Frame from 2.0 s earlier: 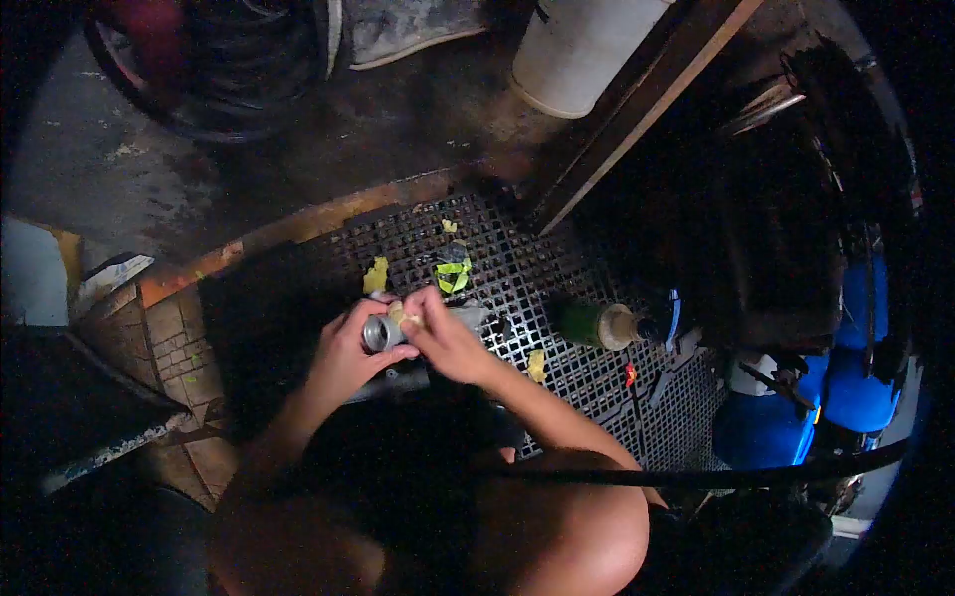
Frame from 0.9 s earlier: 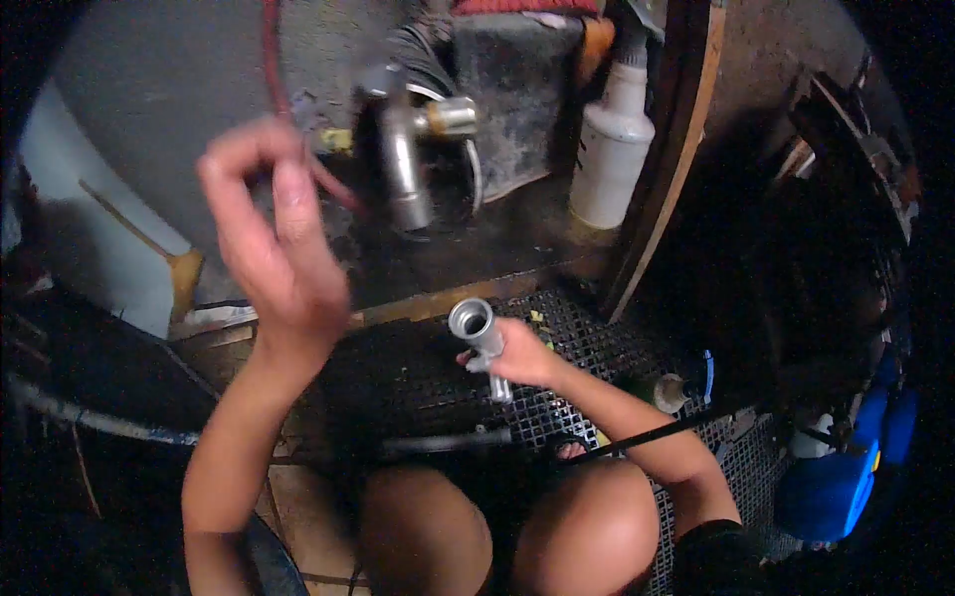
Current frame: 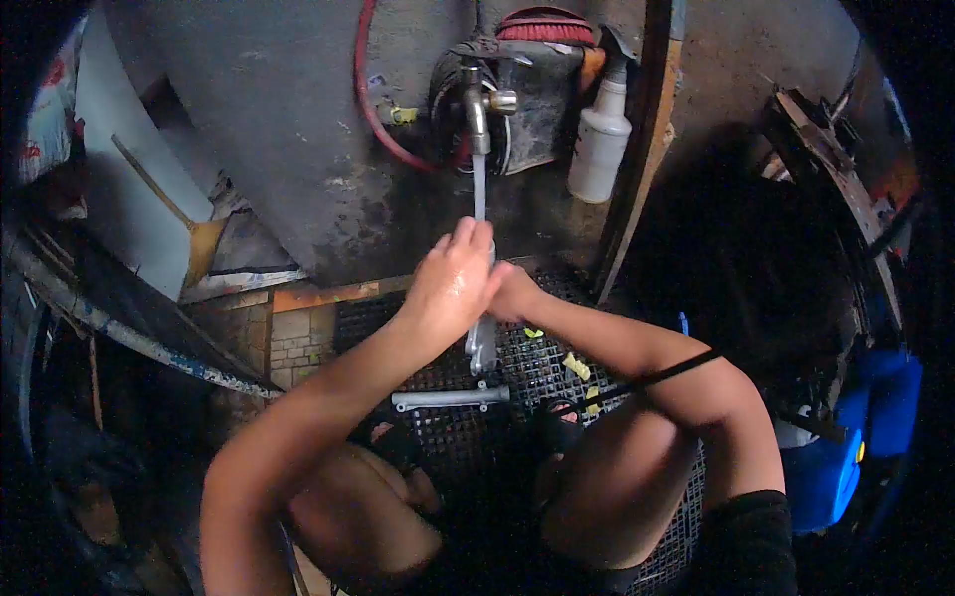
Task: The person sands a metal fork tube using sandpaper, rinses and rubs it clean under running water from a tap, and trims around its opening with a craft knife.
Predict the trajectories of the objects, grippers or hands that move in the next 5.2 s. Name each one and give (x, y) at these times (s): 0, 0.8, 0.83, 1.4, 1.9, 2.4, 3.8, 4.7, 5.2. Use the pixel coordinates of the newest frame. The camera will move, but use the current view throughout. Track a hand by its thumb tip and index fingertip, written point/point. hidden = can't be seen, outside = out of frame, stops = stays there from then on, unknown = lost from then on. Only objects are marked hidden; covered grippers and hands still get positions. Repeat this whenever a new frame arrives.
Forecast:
silver metal fork tube: (482, 320) (488, 294) (490, 294) (489, 272) (551, 239) (510, 255) (493, 274) (487, 288) (490, 276)
left hand: (508, 262)/(484, 240) (487, 224)/(480, 225) (487, 224)/(479, 226) (467, 260)/(462, 258) (506, 241)/(491, 239) (477, 303)/(464, 247) (507, 257)/(478, 241) (495, 248)/(477, 234) (476, 219)/(473, 216)
right hand: (464, 307)/(475, 292) (454, 255)/(465, 247) (455, 253)/(466, 246) (479, 219)/(497, 227) (582, 156)/(589, 175) (568, 201)/(564, 217) (526, 326)/(529, 316) (471, 293)/(471, 278) (478, 291)/(481, 273)

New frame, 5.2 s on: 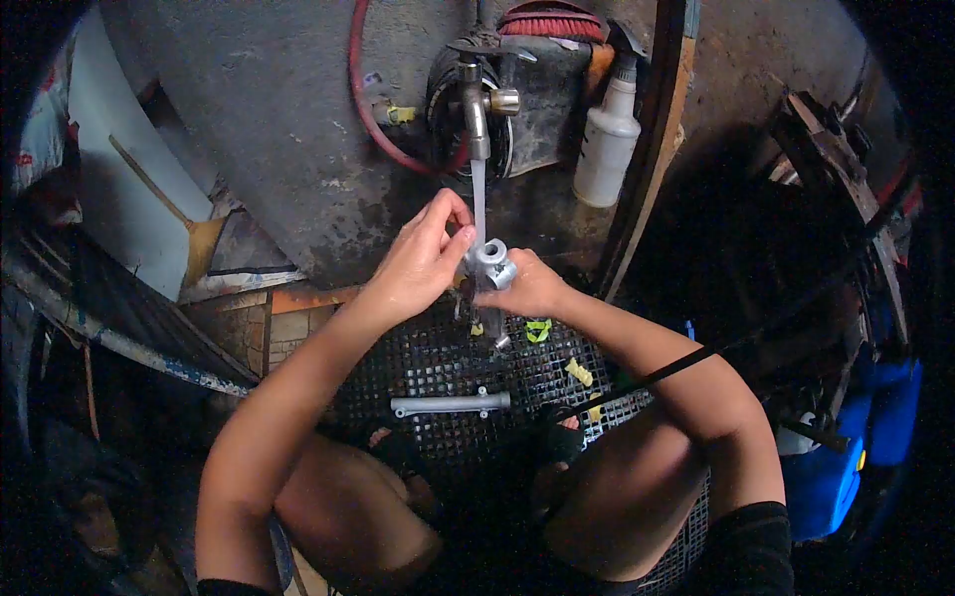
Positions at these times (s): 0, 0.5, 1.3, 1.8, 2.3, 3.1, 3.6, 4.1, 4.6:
silver metal fork tube: (491, 286) (484, 300) (543, 267) (509, 269) (507, 269) (445, 271) (502, 237) (569, 357) (560, 340)
left hand: (475, 229)/(472, 225) (402, 109)/(418, 80) (540, 258)/(539, 242) (528, 293)/(506, 229) (513, 292)/(494, 220) (462, 215)/(443, 179) (510, 247)/(501, 180) (616, 415)/(558, 300) (612, 357)/(554, 306)
right hand: (478, 302)/(482, 283) (474, 316)/(482, 296) (539, 291)/(547, 263) (496, 291)/(499, 264) (497, 284)/(498, 254) (558, 283)/(558, 282) (699, 483)/(690, 488) (720, 494)/(717, 498) (712, 419)/(723, 396)

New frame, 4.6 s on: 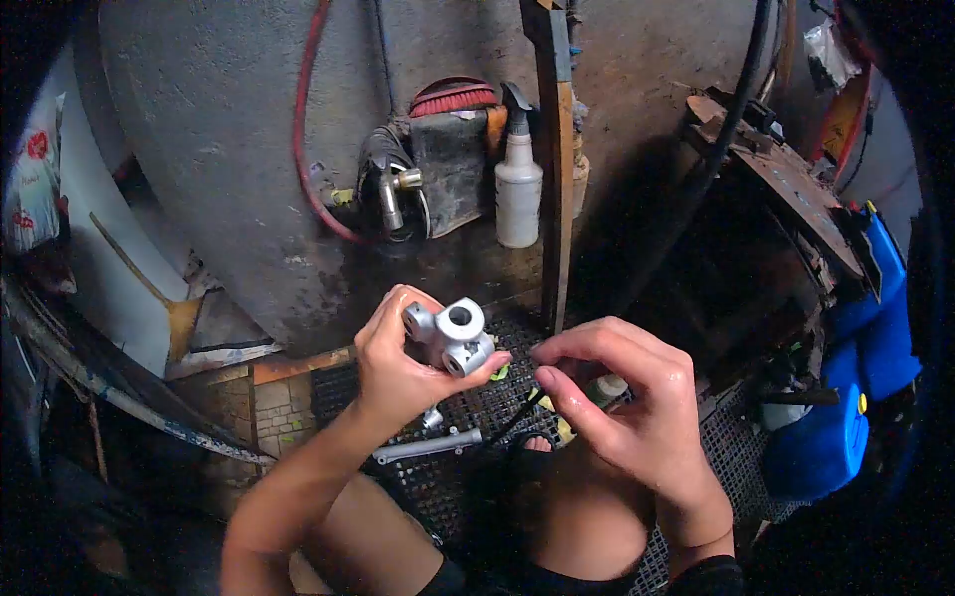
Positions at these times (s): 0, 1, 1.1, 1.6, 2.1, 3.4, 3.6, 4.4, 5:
silver metal fork tube: (451, 343) (479, 366) (479, 364) (458, 363) (412, 355) (444, 351) (450, 350) (328, 287) (323, 302)
white-handled craft knife: hidden hidden hidden hidden hidden (717, 578) (717, 578) (723, 557) (688, 546)
left hand: (498, 352)/(439, 318) (487, 369)/(460, 336) (485, 367)/(459, 335) (481, 363)/(459, 341) (413, 323)/(396, 293) (409, 320)/(392, 293) (443, 324)/(405, 303) (350, 292)/(336, 256) (341, 308)/(326, 269)
right hand: (556, 371)/(553, 351) (507, 395)/(503, 339) (506, 392)/(503, 343) (502, 391)/(479, 351) (456, 405)/(472, 353) (431, 363)/(445, 346) (558, 423)/(572, 401) (692, 563)/(696, 574) (658, 552)/(658, 547)

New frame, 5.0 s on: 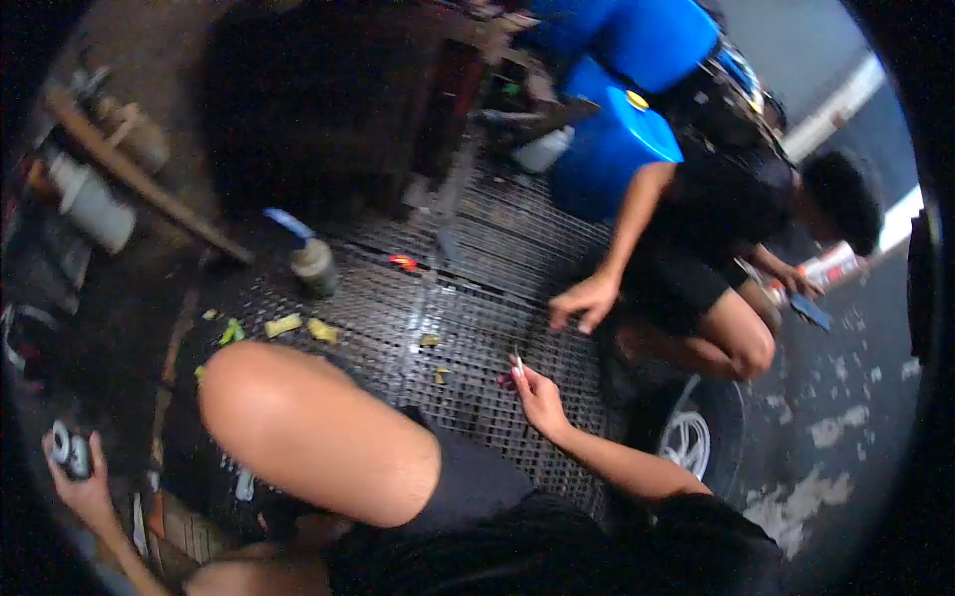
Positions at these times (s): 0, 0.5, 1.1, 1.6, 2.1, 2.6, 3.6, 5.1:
silver metal fork tube: (70, 451) (83, 471) (159, 419) (169, 396) (172, 394) (174, 391) (176, 390) (173, 375)
white-handled craft knife: (519, 371) (54, 354) hidden hidden hidden (56, 431) (68, 437) (59, 427)
left hand: (80, 441)/(50, 426) (94, 439)/(55, 461) (181, 420)/(126, 401) (194, 406)/(139, 358) (207, 407)/(140, 363) (211, 406)/(141, 366) (211, 401)/(142, 373) (201, 386)/(153, 346)
right hand: (514, 373)/(513, 364) (555, 161)/(459, 46) (209, 445)/(202, 417) (184, 460)/(181, 418) (215, 447)/(212, 428) (218, 450)/(212, 434) (213, 452)/(207, 438) (216, 426)/(212, 407)

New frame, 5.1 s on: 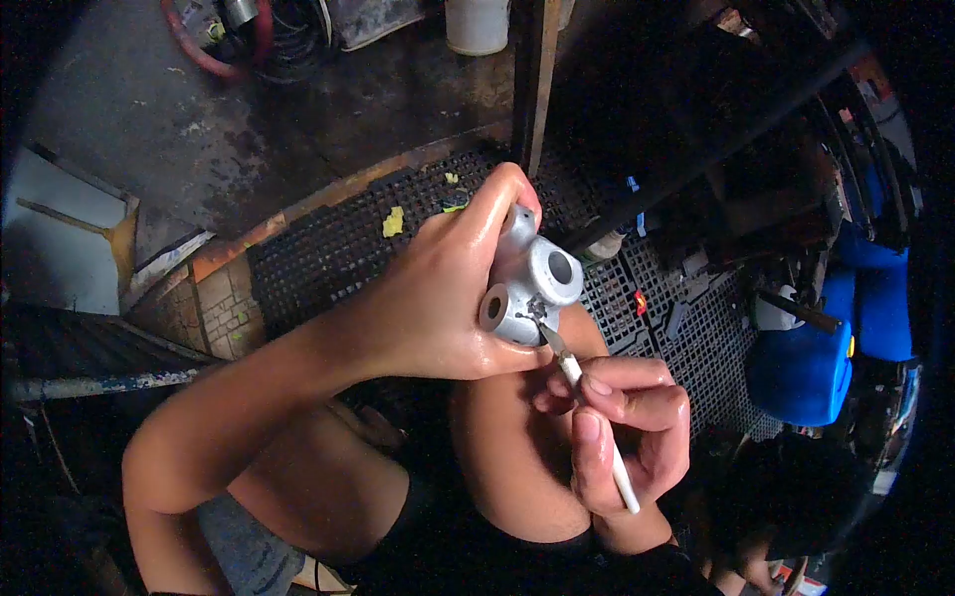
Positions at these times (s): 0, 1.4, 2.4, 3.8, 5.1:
silver metal fork tube: (527, 282) (537, 279) (546, 293) (551, 283) hidden
white-handled craft knife: (592, 416) (597, 393) (602, 407) (622, 398) (602, 428)
left hand: (557, 330)/(532, 226) (552, 344)/(549, 232) (551, 350)/(555, 227) (564, 350)/(561, 235) unknown
right hand: (572, 410)/(595, 391) (589, 399)/(602, 373) (590, 404)/(610, 380) (624, 399)/(629, 372) (553, 395)/(594, 399)

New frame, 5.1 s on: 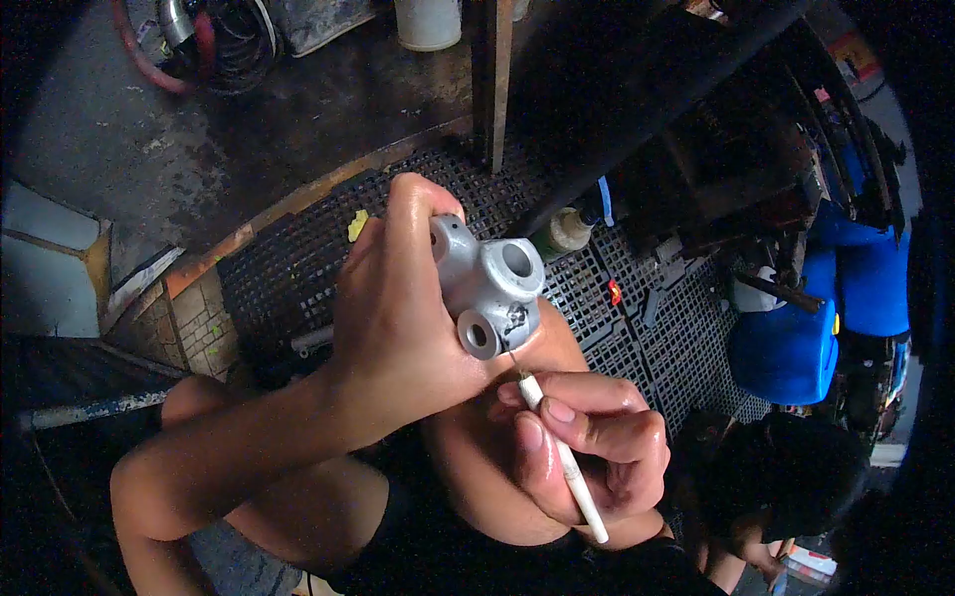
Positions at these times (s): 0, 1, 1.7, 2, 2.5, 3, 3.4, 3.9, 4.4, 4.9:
white-handled craft knife: (560, 446) (561, 438) (566, 439) (563, 440) (548, 440) (572, 424) (590, 416) (579, 380) (580, 378) (588, 389)
right hand: (504, 412)/(549, 415) (528, 411)/(566, 407) (531, 406)/(574, 401) (520, 408)/(559, 420) (515, 422)/(553, 414) (529, 403)/(582, 391) (541, 394)/(589, 387) (523, 359)/(571, 355) (538, 362)/(583, 354) (548, 366)/(596, 360)

